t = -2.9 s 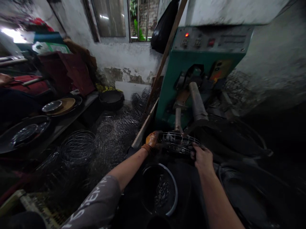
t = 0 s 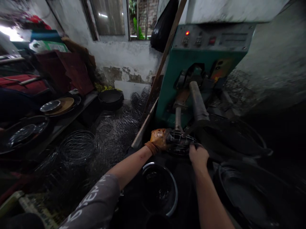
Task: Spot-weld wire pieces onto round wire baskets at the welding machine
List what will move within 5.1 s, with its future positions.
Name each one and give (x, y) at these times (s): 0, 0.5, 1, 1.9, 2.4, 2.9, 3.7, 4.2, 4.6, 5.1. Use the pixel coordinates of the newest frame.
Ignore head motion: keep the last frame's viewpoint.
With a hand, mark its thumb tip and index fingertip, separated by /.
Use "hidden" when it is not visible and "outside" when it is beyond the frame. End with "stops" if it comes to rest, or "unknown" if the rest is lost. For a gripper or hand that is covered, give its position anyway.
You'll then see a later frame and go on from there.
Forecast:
left hand: (173, 145)/(171, 131) (168, 145)/(164, 127) unknown
right hand: (191, 144)/(189, 145) (194, 145)/(192, 147) (185, 142)/(185, 143) (191, 143)/(190, 145) (195, 145)/(194, 146) (183, 142)/(184, 143) (194, 144)/(194, 144) (177, 141)/(177, 142) (190, 143)/(190, 145) (191, 143)/(190, 145)

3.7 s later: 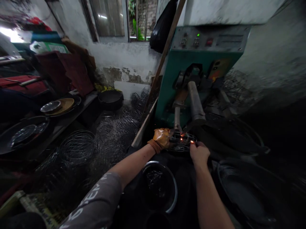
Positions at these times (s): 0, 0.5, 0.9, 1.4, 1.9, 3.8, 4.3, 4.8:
right hand: (193, 142)/(193, 143) (176, 140)/(177, 141) (189, 142)/(189, 144) (190, 142)/(189, 144) (188, 141)/(187, 143) (196, 146)/(195, 150) (200, 150)/(198, 154) (198, 154)/(196, 155)

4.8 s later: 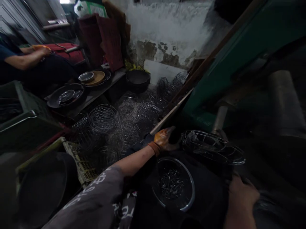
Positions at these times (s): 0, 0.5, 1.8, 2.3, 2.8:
left hand: (177, 146)/(175, 128) (191, 144)/(193, 130) (199, 144)/(206, 130) (196, 142)/(203, 130) (196, 140)/(203, 130)
right hand: (234, 171)/(229, 171) (213, 147)/(213, 146) (228, 153)/(223, 153) (224, 153)/(218, 153) (225, 154)/(218, 152)

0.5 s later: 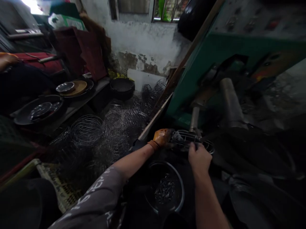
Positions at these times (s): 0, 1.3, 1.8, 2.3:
left hand: (175, 144)/(175, 131) (181, 142)/(185, 128) stops
right hand: (192, 143)/(193, 143) (205, 147)/(201, 148) (202, 148)/(198, 148) (202, 148)/(198, 147)

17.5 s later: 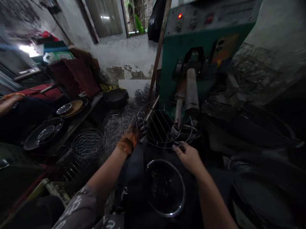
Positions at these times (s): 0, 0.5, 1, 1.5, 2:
left hand: (136, 122)/(144, 122) (143, 121)/(149, 123) (147, 132)/(152, 129) (151, 130)/(155, 127) (147, 132)/(152, 129)
right hand: (174, 145)/(172, 145) (176, 141)/(173, 147) (188, 136)/(186, 139) (187, 129)/(187, 131) (187, 128)/(186, 129)

